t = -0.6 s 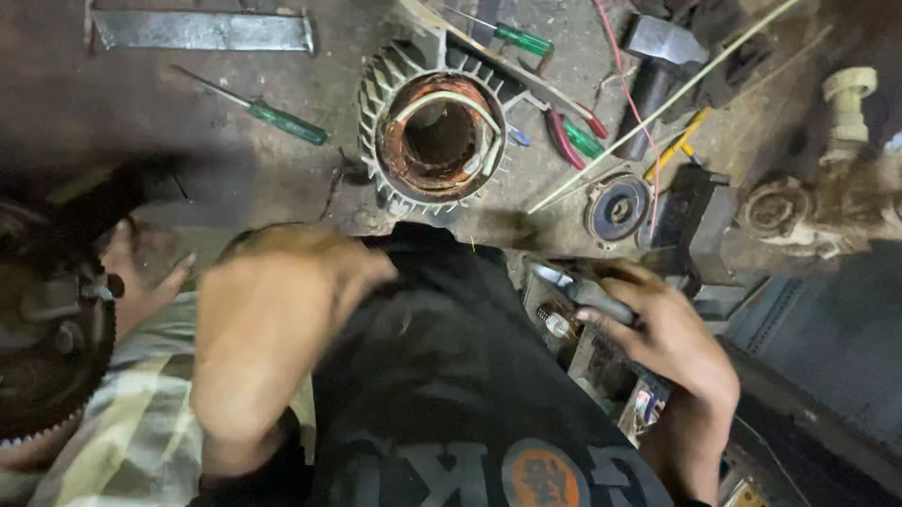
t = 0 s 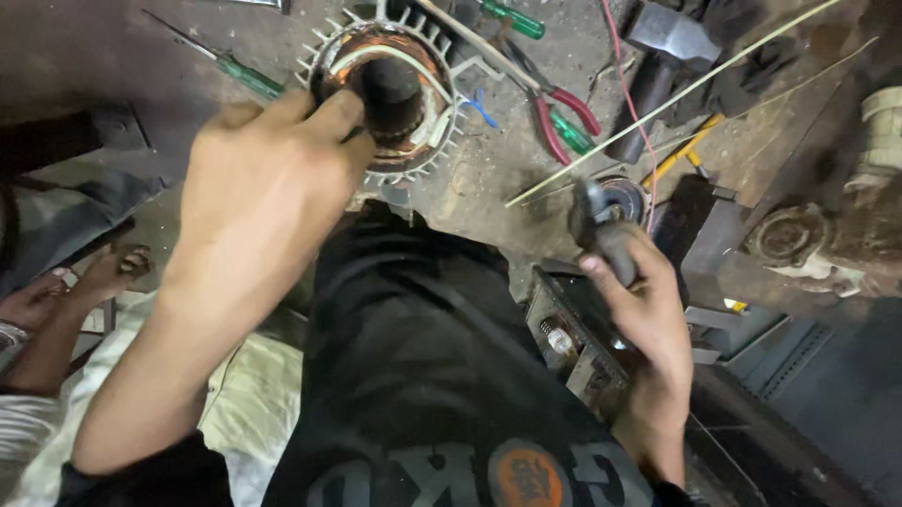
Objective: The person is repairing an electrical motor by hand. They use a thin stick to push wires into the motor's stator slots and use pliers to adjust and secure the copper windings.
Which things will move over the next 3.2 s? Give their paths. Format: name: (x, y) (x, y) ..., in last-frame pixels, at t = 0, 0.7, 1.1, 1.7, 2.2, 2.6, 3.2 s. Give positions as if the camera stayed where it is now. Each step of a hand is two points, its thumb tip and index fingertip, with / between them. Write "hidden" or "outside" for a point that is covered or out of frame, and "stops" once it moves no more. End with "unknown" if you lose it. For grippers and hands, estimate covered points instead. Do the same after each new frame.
grey-handled metal snips: (603, 237) (697, 126) (697, 96) (680, 130) (680, 130) (680, 130) hidden
left hand: (328, 176)/(353, 158) (336, 194)/(332, 151) (352, 42)/(344, 9) (322, 55)/outside (335, 202)/(340, 187) (570, 468)/(612, 472) (374, 306)/(367, 281)
right hand: (584, 265)/(598, 246) (668, 157)/(709, 144) (655, 106)/(706, 91) (519, 128)/(545, 90) (501, 269)/(504, 235) (732, 216)/(733, 209) (554, 126)/(561, 106)

